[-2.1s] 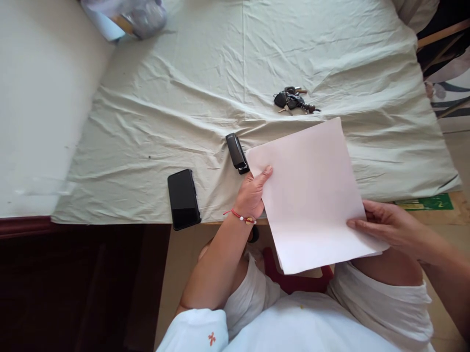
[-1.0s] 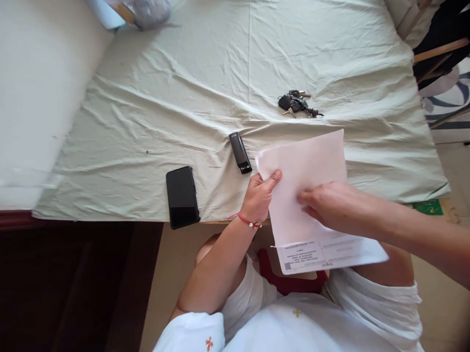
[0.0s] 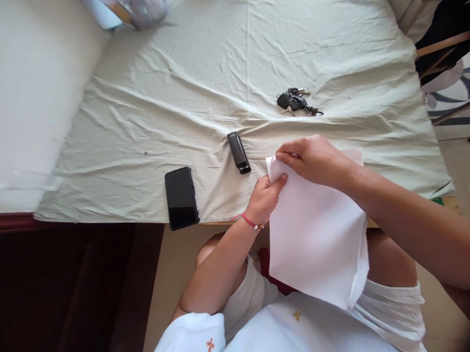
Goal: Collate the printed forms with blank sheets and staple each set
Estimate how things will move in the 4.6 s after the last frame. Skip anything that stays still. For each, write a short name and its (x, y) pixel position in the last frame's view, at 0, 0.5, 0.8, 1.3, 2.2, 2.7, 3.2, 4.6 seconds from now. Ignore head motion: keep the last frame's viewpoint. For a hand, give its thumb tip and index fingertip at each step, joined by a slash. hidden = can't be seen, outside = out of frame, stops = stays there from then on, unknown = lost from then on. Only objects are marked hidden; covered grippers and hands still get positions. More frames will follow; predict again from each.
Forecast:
stack of printed forms and papers: (320, 223) (323, 225) (323, 220) (316, 195) (313, 198) (315, 194) (312, 189) (311, 189)
left hand: (293, 170)/(293, 179) (289, 168)/(293, 178) (292, 172)/(291, 177) (295, 172)/(295, 185) (291, 170)/(293, 177) (291, 174)/(292, 171) (278, 164)/(278, 161) (265, 153)/(267, 152)
right hand: (279, 155)/(281, 164) (281, 155)/(273, 155) (279, 156)/(277, 160) (278, 159)/(279, 162) (285, 156)/(284, 158) (280, 154)/(278, 156) (326, 161)/(323, 150) (322, 171)/(326, 185)

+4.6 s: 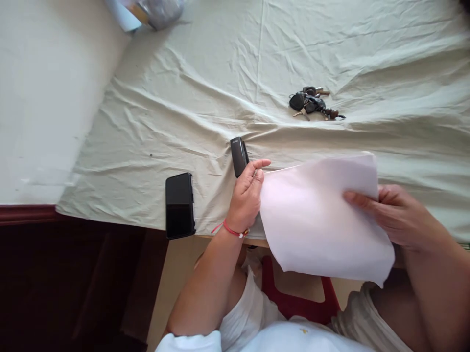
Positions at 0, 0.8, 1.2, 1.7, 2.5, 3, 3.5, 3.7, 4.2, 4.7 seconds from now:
black stapler: (239, 155) (240, 158) (259, 173) (271, 174) (271, 174) (271, 174) (272, 171) (272, 173) (263, 156) (268, 152)
stack of printed forms and papers: (325, 217) (326, 225) (327, 223) (328, 218) (343, 222) (343, 218) (347, 221) (346, 227) (347, 221) (355, 192)
left hand: (269, 168)/(273, 165) (252, 167)/(239, 145) (267, 167)/(260, 157) (273, 175)/(275, 161) (278, 188)/(276, 165) (280, 188)/(276, 165) (278, 185)/(274, 161) (284, 191)/(275, 163) (262, 170)/(256, 158) (302, 177)/(312, 184)
right hand: (341, 195)/(345, 211) (338, 206)/(347, 221) (337, 215)/(352, 231) (343, 215)/(353, 226) (361, 201)/(364, 218) (361, 206)/(365, 220) (363, 210)/(368, 222) (364, 208)/(367, 223) (375, 209)/(373, 218) (392, 162)/(383, 165)

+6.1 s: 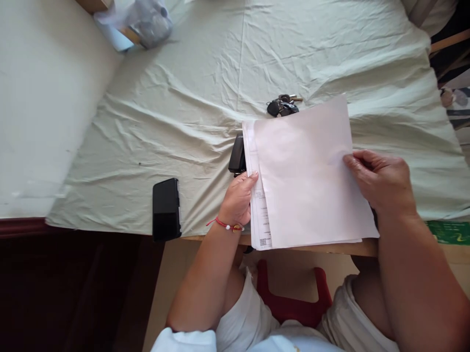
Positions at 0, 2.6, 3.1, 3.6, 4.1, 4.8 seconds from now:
stack of printed forms and papers: (303, 184) (295, 190) (301, 192) (302, 194) (300, 203) (288, 197)
blank white sheet: (312, 176) (317, 181) (320, 182) (323, 184) (329, 195) (353, 165)
right hand: (347, 159)/(342, 159) (337, 177)/(345, 168) (336, 177)/(343, 167) (340, 175)/(344, 166) (339, 182)/(340, 173) (367, 172)/(379, 159)

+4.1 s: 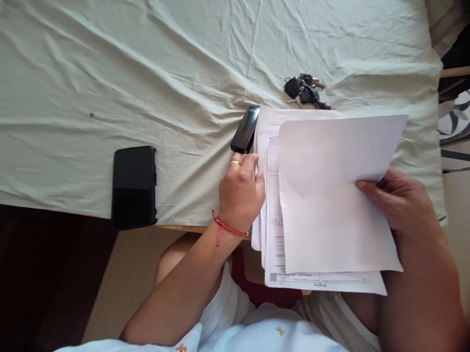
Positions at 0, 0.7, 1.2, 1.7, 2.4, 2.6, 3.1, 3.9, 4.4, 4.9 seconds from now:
stack of printed forms and papers: (312, 200) (296, 192) (301, 192) (306, 196) (303, 191) (303, 192) (307, 191) (313, 204) stops
blank white sheet: (339, 196) (368, 170) (376, 180) (386, 191) (337, 178) (330, 177) (339, 179) (345, 192) (358, 174) (331, 191)
left hand: (256, 173)/(261, 162) (262, 187)/(268, 170) (261, 188)/(267, 171) (261, 186)/(265, 168) (262, 180)/(261, 169) (260, 181)/(260, 179) (256, 182)/(265, 173) (271, 185)/(268, 187) (273, 170)/(268, 170) (281, 184)/(266, 186)
right hand: (356, 184)/(354, 176) (384, 180)/(396, 169) unknown

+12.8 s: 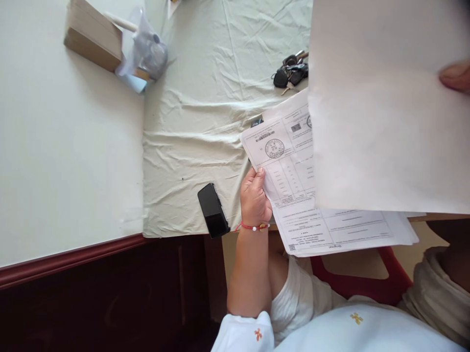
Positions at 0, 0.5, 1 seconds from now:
stack of printed forms and papers: (308, 181) (295, 187) (291, 202)

